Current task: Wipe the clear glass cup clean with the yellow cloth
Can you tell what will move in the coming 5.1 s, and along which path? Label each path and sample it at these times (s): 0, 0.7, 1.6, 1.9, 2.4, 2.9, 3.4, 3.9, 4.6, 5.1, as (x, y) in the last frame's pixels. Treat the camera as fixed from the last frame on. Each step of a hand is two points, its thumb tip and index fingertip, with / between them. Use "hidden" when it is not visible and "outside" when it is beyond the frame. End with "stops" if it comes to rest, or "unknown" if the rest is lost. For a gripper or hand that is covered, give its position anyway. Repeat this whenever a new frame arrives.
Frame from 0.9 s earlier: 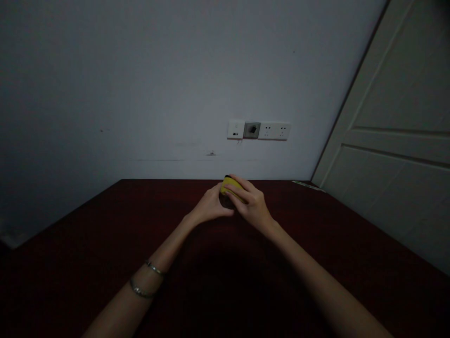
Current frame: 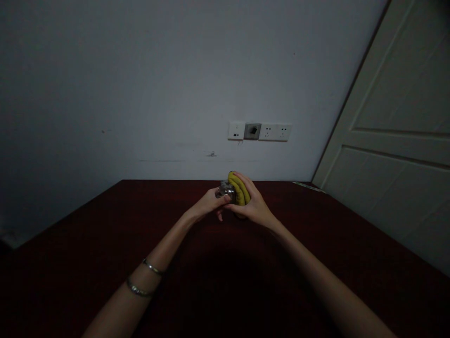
left hand: (231, 200)/(232, 197) (236, 211)/(230, 184) (234, 209)/(227, 181) (237, 213)/(232, 183) (236, 210)/(231, 183) (237, 207)/(231, 185) (235, 205)/(230, 186) (238, 204)/(232, 188) (240, 212)/(232, 188) (231, 200)/(231, 190)
right hand: (228, 206)/(234, 173) (232, 194)/(233, 178) (228, 196)/(222, 190) (236, 184)/(230, 180) (234, 189)/(228, 182) (233, 191)/(228, 185) (229, 194)/(224, 187) (232, 197)/(226, 192) (233, 191)/(227, 185) (237, 203)/(231, 176)

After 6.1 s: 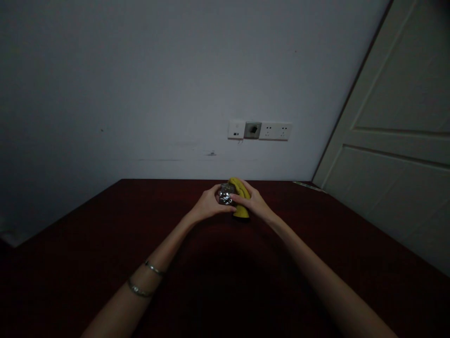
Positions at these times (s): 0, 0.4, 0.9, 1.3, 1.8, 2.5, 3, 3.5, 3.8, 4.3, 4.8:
yellow cloth: (241, 195) (236, 187) (232, 189) (229, 191) (227, 194) (233, 189) (241, 197) (241, 199) (241, 196) (238, 189) (243, 192)
left hand: (235, 210)/(229, 190) (237, 207)/(231, 187) (236, 211)/(232, 186) (235, 210)/(231, 190) (233, 205)/(232, 195) (236, 206)/(232, 191) (235, 205)/(232, 191) (235, 206)/(232, 191) (235, 203)/(232, 191) (236, 197)/(234, 196) (231, 215)/(226, 179)
right hand: (232, 194)/(232, 179) (235, 188)/(229, 183) (230, 193)/(223, 187) (227, 199)/(220, 192) (225, 201)/(219, 196) (230, 195)/(225, 190) (238, 185)/(231, 179) (238, 185)/(233, 179) (244, 189)/(234, 177) (227, 209)/(232, 176) (230, 195)/(238, 172)

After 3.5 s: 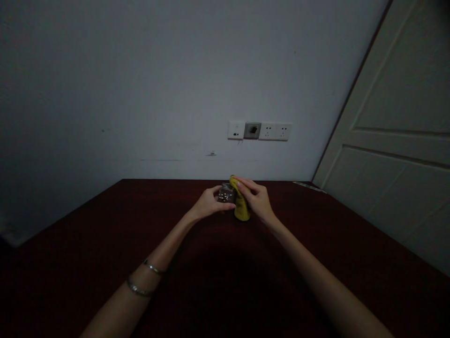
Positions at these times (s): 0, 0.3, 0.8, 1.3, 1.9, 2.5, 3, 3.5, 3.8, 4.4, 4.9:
yellow cloth: (240, 199) (240, 196) (237, 189) (242, 192) (237, 192) (236, 189) (231, 190) (230, 189) (239, 191) (236, 187) (233, 188)
left hand: (235, 206)/(231, 191) (235, 204)/(231, 191) (236, 198)/(234, 197) (230, 215)/(225, 179) (235, 207)/(227, 186) (233, 208)/(227, 179) (229, 211)/(230, 185) (233, 212)/(230, 188) (238, 212)/(230, 187) (236, 208)/(229, 188) (236, 203)/(230, 188)
right hand: (237, 185)/(232, 179) (243, 190)/(233, 178) (227, 209)/(231, 176) (230, 195)/(237, 172) (232, 193)/(229, 182) (233, 192)/(229, 184) (229, 197)/(222, 188) (227, 197)/(220, 189) (234, 185)/(228, 179) (233, 189)/(227, 182) (231, 193)/(226, 185)

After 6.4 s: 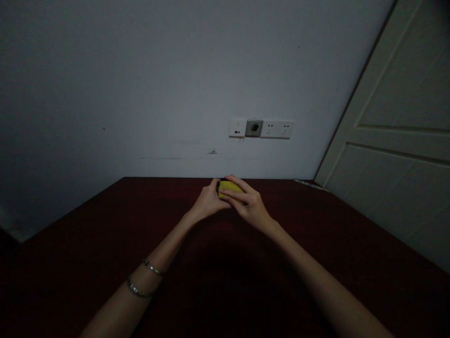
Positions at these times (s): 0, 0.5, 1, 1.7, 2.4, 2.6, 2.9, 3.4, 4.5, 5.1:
clear glass cup: (221, 190) (229, 193) (227, 190) (229, 191) (226, 193) (227, 194) (229, 195) (231, 195) (229, 195) (228, 192)
yellow cloth: (229, 189) (242, 194) (241, 191) (241, 194) (239, 190) (239, 188) (240, 190) stops
left hand: (232, 203)/(225, 187) (238, 208)/(233, 188) (233, 193)/(231, 194) (230, 212)/(226, 179) (236, 212)/(230, 181) (238, 212)/(230, 179) (237, 209)/(231, 178) (238, 210)/(232, 178) (239, 210)/(231, 182) (239, 206)/(232, 183)
right hand: (228, 198)/(220, 192) (237, 183)/(234, 178) (230, 205)/(235, 171) (229, 198)/(235, 177) (234, 193)/(231, 181) (236, 189)/(231, 185) (237, 185)/(231, 181) (238, 182)/(234, 179) (239, 182)/(234, 179) (238, 187)/(234, 183)

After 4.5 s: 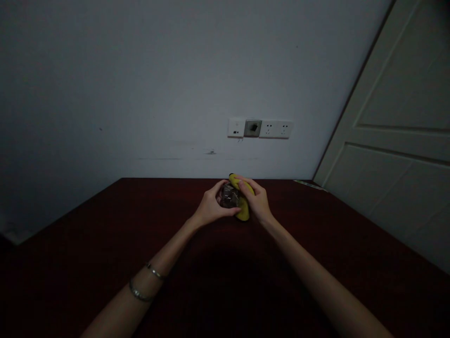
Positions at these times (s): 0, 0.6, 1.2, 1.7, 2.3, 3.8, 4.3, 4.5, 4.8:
left hand: (239, 210)/(231, 183) (239, 207)/(232, 184) (236, 210)/(232, 184) (240, 215)/(233, 181) (232, 197)/(232, 191) (236, 212)/(231, 184) stops
right hand: (239, 183)/(234, 179) (238, 187)/(235, 183) (230, 194)/(226, 188) (237, 184)/(234, 181) (231, 207)/(235, 176) (230, 198)/(226, 192) (234, 192)/(230, 185) (231, 196)/(227, 187) (236, 182)/(232, 176)

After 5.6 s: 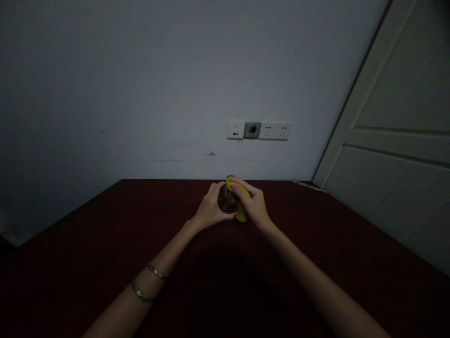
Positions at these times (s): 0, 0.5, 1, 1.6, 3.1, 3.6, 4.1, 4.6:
yellow cloth: (240, 194) (233, 196) (230, 195) (240, 198) (234, 196) (240, 198) (237, 192) (243, 196)
left hand: (235, 213)/(229, 183) (236, 211)/(229, 186) (235, 211)/(230, 190) (239, 211)/(228, 192) (230, 206)/(234, 199) (234, 217)/(232, 191) (235, 212)/(231, 186) (240, 217)/(234, 185)
right hand: (233, 186)/(229, 179) (229, 202)/(224, 193) (226, 202)/(220, 193) (235, 190)/(231, 183) (225, 219)/(225, 184) (227, 202)/(233, 178) (231, 202)/(229, 185) (242, 188)/(236, 182)

